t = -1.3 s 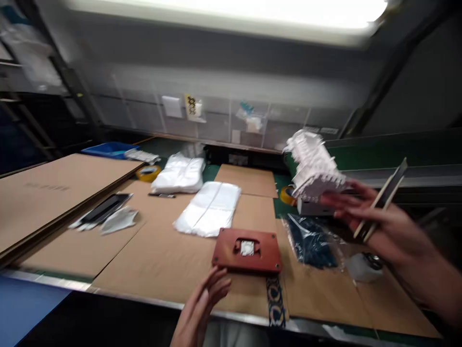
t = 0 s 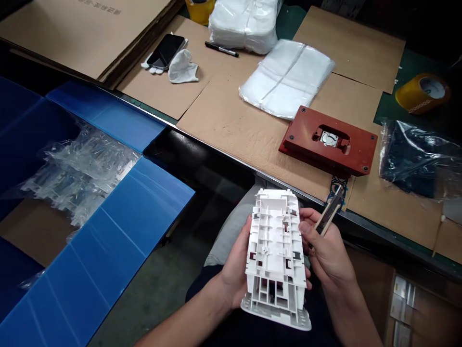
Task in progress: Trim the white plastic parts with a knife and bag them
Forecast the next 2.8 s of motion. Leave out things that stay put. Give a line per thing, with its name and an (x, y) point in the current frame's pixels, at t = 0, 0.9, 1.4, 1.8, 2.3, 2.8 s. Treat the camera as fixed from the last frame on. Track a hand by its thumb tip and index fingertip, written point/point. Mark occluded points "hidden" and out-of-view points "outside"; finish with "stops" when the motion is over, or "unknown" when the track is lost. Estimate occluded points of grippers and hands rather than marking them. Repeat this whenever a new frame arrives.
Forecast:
white ribbed plastic part: (276, 257) (272, 259) (265, 227) (282, 218) (285, 220) (282, 218)
utility knife: (328, 213) (326, 216) (307, 228) (309, 200) (310, 199) (313, 202)
left hand: (255, 217)/(306, 242) (250, 215)/(305, 243) (253, 218)/(272, 213) (265, 228)/(260, 204) (265, 230)/(259, 207) (263, 224)/(262, 206)
right hand: (296, 221)/(294, 216) (295, 228)/(292, 216) (274, 237)/(282, 202) (302, 209)/(278, 202) stops

